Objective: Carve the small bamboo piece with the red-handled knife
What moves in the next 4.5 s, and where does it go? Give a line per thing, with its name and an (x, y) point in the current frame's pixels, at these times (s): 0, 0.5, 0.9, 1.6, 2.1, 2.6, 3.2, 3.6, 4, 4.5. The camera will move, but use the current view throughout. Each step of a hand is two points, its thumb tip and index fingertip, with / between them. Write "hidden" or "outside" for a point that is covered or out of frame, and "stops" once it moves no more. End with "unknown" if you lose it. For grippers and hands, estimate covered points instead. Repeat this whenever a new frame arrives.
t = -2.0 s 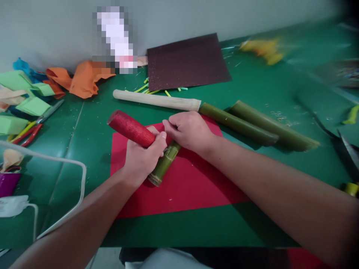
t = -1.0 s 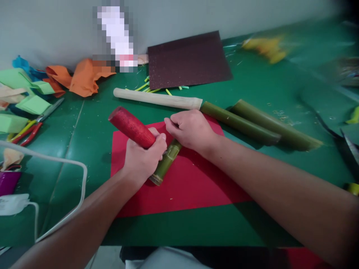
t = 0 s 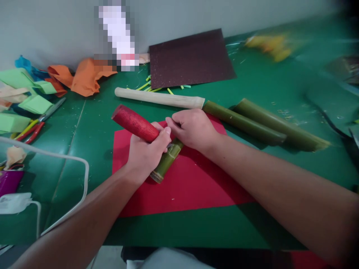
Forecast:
red-handled knife: (141, 129) (140, 130) (138, 129) (141, 128) (141, 128) (144, 125) (140, 129) (130, 130) (140, 129) (143, 129)
left hand: (168, 130)/(166, 140) (166, 134)/(163, 144) (163, 133)/(162, 144) (168, 128)/(164, 138) (168, 128)/(164, 139) (171, 128)/(166, 140) (165, 136)/(161, 147) (159, 128)/(159, 139) (170, 128)/(166, 141) (169, 131)/(165, 142)

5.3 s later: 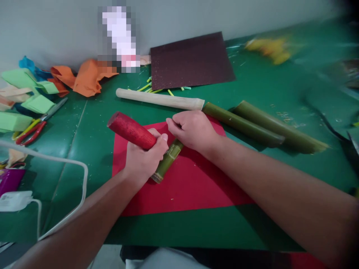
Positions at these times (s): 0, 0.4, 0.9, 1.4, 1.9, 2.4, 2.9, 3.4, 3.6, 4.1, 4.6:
red-handled knife: (139, 135) (142, 130) (142, 129) (146, 127) (144, 131) (140, 137) (140, 135) (139, 133) (141, 132) stops
left hand: (165, 136)/(162, 147) (168, 130)/(166, 142) (169, 128)/(166, 141) (171, 131)/(169, 141) (167, 134)/(163, 146) (165, 139)/(163, 151) (164, 137)/(162, 149) (164, 132)/(164, 143) (167, 132)/(165, 144) (169, 132)/(166, 143) (168, 131)/(165, 140)

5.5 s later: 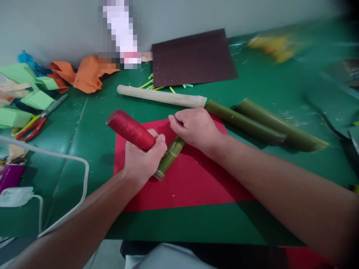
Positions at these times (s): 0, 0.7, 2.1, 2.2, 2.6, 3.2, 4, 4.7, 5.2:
red-handled knife: (136, 134) (122, 132) (139, 132) (141, 131) (145, 131) (145, 129) (143, 127) (141, 125) (145, 129)
left hand: (162, 137)/(160, 149) (151, 120)/(154, 133) (169, 126)/(162, 140) (170, 128)/(163, 141) (175, 128)/(167, 142) (174, 125)/(168, 138) (171, 124)/(166, 138) (171, 122)/(164, 136) (176, 125)/(168, 138)
right hand: (169, 116)/(180, 129) (167, 122)/(179, 131) (182, 132)/(171, 139) (179, 130)/(172, 138) (171, 128)/(174, 140) (171, 127)/(175, 138) (172, 126)/(176, 136) (176, 123)/(175, 132) (183, 126)/(175, 131)

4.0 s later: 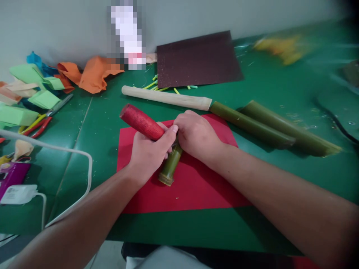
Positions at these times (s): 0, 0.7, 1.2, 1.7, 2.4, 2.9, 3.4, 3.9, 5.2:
red-handled knife: (148, 127) (147, 125) (150, 130) (149, 127) (149, 124) (149, 125) (149, 127) (148, 127) (158, 183)
left hand: (177, 125)/(171, 138) (177, 123)/(169, 136) (181, 126)/(173, 139) (179, 124)/(172, 139) (178, 123)/(171, 136) (178, 123)/(171, 136) (181, 124)/(172, 139) (182, 123)/(172, 138) (203, 174)/(190, 177)
right hand: (177, 127)/(180, 137) (181, 124)/(179, 133) (188, 127)/(179, 132) (182, 127)/(177, 134) (177, 124)/(179, 134) (178, 123)/(180, 134) (174, 124)/(178, 134) (180, 125)/(179, 135) (176, 135)/(180, 138)

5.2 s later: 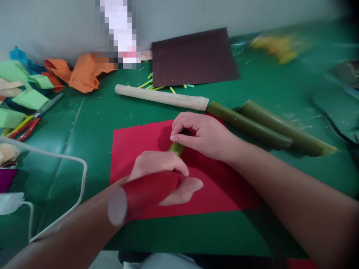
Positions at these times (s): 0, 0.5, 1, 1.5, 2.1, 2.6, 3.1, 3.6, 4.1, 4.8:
red-handled knife: (153, 190) (161, 204) (133, 166) (142, 134) (145, 131) (146, 131) (150, 131) (150, 133) (145, 137) (147, 132)
short green bamboo piece: (176, 150) (175, 148) (174, 152) (174, 158) stops
left hand: (201, 179)/(187, 182) (209, 192)/(194, 187) (180, 154)/(177, 159) (177, 128)/(168, 146) (180, 128)/(170, 143) (181, 130)/(170, 143) (178, 133)/(173, 146) (175, 135)/(171, 148) (172, 140)/(169, 154) (177, 130)/(169, 146)
right hand: (172, 137)/(176, 140) (175, 123)/(175, 122) (173, 129)/(171, 133) (174, 130)/(173, 137) (173, 131)/(168, 139) (173, 131)/(168, 139) (172, 130)/(168, 139) (172, 130)/(168, 137) (176, 128)/(168, 136) (173, 129)/(169, 138)

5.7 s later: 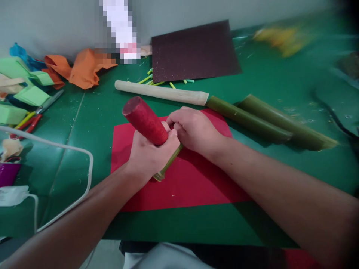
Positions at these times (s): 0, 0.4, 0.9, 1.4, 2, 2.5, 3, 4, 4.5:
red-handled knife: (151, 127) (140, 127) (150, 126) (150, 123) (151, 124) (152, 124) (152, 130) (146, 130) (144, 143)
left hand: (174, 133)/(171, 145) (171, 128)/(168, 140) (178, 128)/(174, 140) (177, 129)/(173, 140) (178, 130)/(175, 138) (178, 130)/(175, 141) (177, 133)/(172, 147) (177, 128)/(170, 143) (175, 129)/(168, 132)
right hand: (176, 125)/(170, 132) (173, 125)/(168, 132) (169, 126)/(172, 135) (171, 126)/(172, 135) (170, 127)/(174, 134) (170, 128)/(174, 135) (173, 127)/(174, 134) (174, 125)/(170, 131) (171, 134)/(164, 120)

